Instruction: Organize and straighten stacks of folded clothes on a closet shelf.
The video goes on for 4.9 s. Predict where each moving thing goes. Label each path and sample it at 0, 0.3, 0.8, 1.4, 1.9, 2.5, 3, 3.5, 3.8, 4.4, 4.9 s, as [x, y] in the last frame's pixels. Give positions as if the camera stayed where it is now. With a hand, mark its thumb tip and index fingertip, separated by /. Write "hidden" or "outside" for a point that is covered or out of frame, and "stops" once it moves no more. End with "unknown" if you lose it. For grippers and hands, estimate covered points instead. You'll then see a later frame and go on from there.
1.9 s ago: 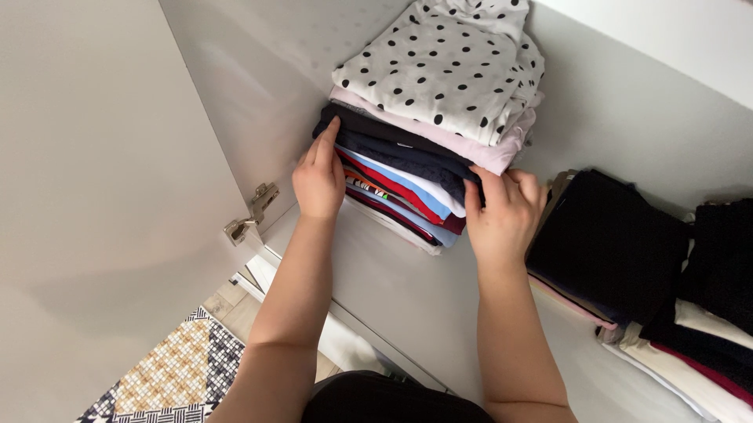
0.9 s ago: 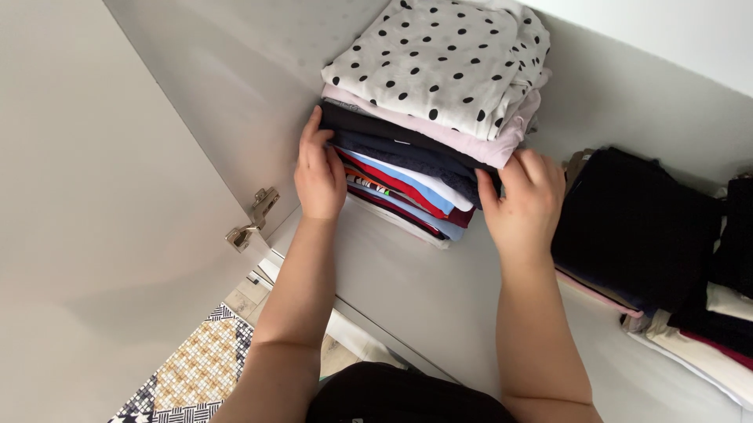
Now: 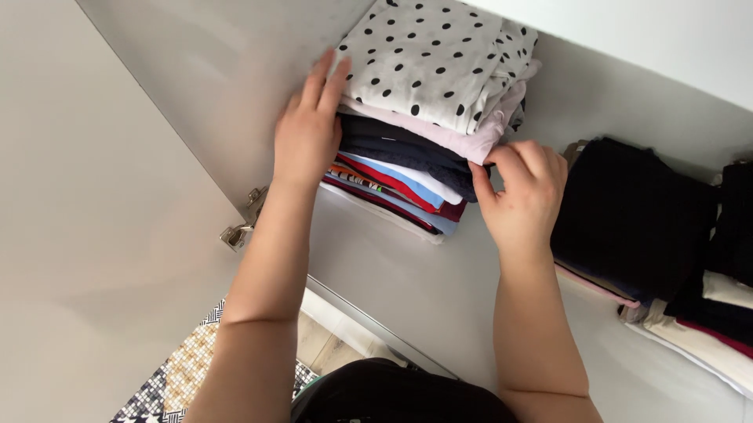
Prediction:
white polka-dot and pink folded tops: [435, 68] [429, 63] [435, 64] [449, 39] [450, 60] [458, 56] [483, 57] [462, 70] [433, 113] [451, 87] [451, 78]
stack of multicolored folded shirts: [394, 174] [394, 174] [394, 174] [394, 174] [394, 174] [394, 174] [394, 174] [394, 174] [394, 174] [421, 186] [422, 184]
left hand: [328, 116]/[337, 62] [325, 98]/[334, 64] [326, 100]/[337, 79] [512, 95]/[518, 61] [508, 25]/outside [397, 97]/[399, 77] [371, 105]/[380, 77] [415, 46]/[421, 22] outside [465, 88]/[459, 45] [407, 177]/[382, 132]
right hand: [474, 164]/[487, 164] [466, 151]/[485, 113] [508, 119]/[482, 93] [522, 76]/[518, 54] [538, 106]/[535, 81] [531, 131]/[532, 108] [544, 138]/[541, 113] [508, 86]/[523, 61] [447, 103]/[471, 68] [481, 199]/[517, 147] [442, 203]/[442, 185]

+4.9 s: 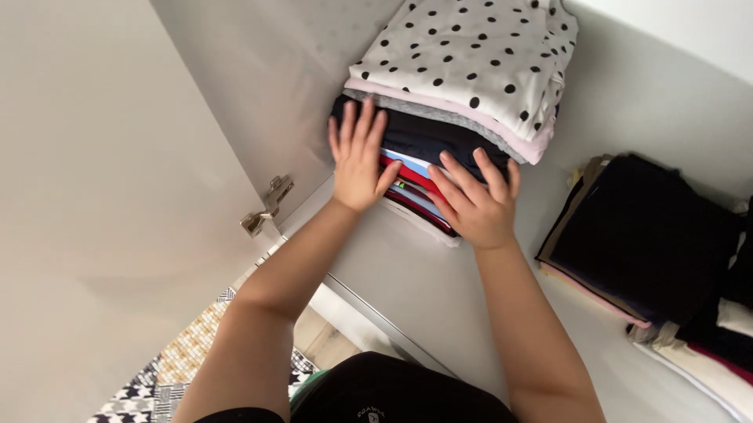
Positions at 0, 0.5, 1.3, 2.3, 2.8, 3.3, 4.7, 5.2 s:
stack of multicolored folded shirts: [414, 165] [387, 156] [379, 150] [404, 164] [415, 170] [407, 169] [430, 156] [408, 164]
left hand: [399, 160]/[378, 113] [411, 209]/[430, 185] [439, 199]/[444, 185] [349, 140]/[342, 133] [343, 129]/[343, 109] [328, 155]/[331, 126] [424, 162]/[414, 115] [332, 192]/[339, 183]
right hand: [432, 187]/[433, 168] [443, 168]/[430, 150] [432, 158]/[417, 111] [447, 182]/[448, 183] [462, 198]/[466, 209] [463, 196]/[462, 194] [439, 198]/[432, 175] [428, 225]/[427, 217]

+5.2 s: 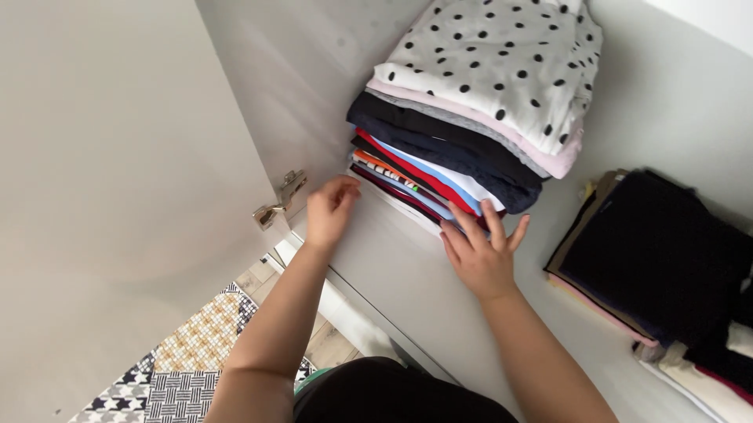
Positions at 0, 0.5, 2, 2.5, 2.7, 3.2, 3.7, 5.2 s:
left hand: [349, 191]/[356, 182] [344, 191]/[355, 178] [344, 191]/[350, 190] [342, 185]/[349, 184] [343, 191]/[346, 187] [374, 231]/[383, 223] [363, 220]/[375, 213] [312, 201]/[317, 209]
right hand: [444, 230]/[444, 222] [448, 222]/[446, 219] [367, 323]/[360, 319] [364, 325]/[348, 289] [368, 308]/[364, 273] [395, 267]/[399, 253] [396, 263]/[401, 254] [355, 328]/[352, 271]

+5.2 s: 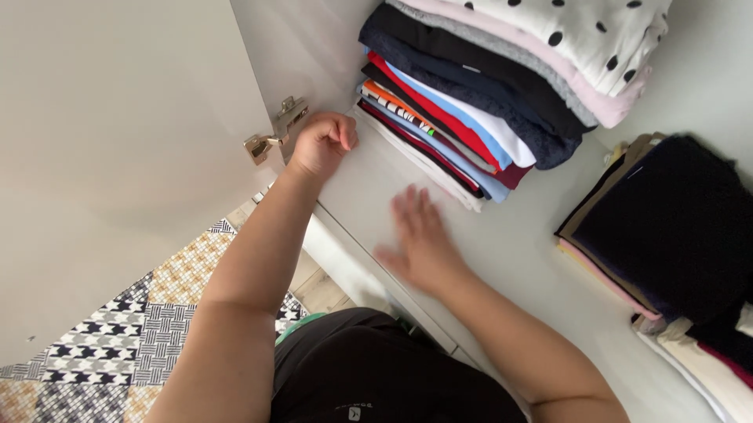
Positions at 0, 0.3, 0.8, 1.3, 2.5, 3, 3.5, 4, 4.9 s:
left hand: [335, 137]/[339, 146] [335, 137]/[339, 147] [343, 148]/[354, 153] [349, 147]/[359, 149] [390, 203]/[384, 165] [392, 206]/[386, 165] [389, 206]/[384, 168] [390, 206]/[387, 162] [388, 207]/[389, 162]
right hand: [370, 270]/[371, 214] [375, 264]/[375, 216] [388, 255]/[396, 252] [393, 252]/[400, 249] [398, 245]/[400, 242] [386, 257]/[397, 207] stops

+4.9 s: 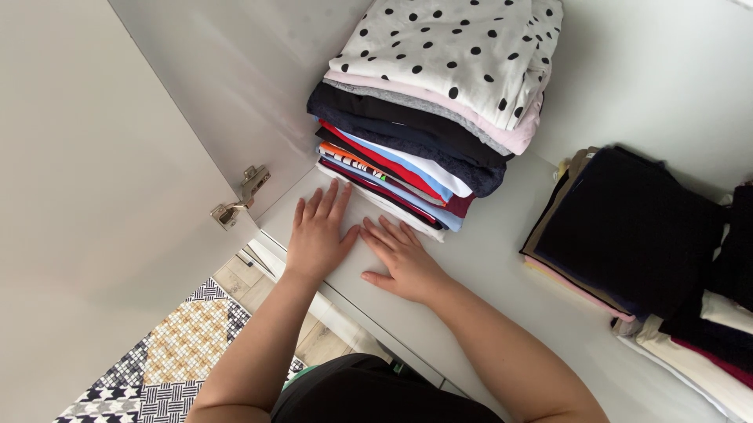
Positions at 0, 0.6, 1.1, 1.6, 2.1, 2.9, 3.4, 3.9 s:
left hand: [357, 227]/[347, 185] [358, 228]/[346, 184] [356, 228]/[346, 197] [360, 227]/[340, 179] [359, 228]/[335, 175] [357, 227]/[346, 190] [350, 232]/[352, 213] [371, 252]/[368, 217]
right hand: [364, 277]/[364, 227] [364, 278]/[366, 227] [365, 278]/[365, 228] [366, 279]/[367, 224] [364, 278]/[361, 228] [365, 276]/[360, 228] [372, 268]/[365, 227] [389, 249]/[384, 218]

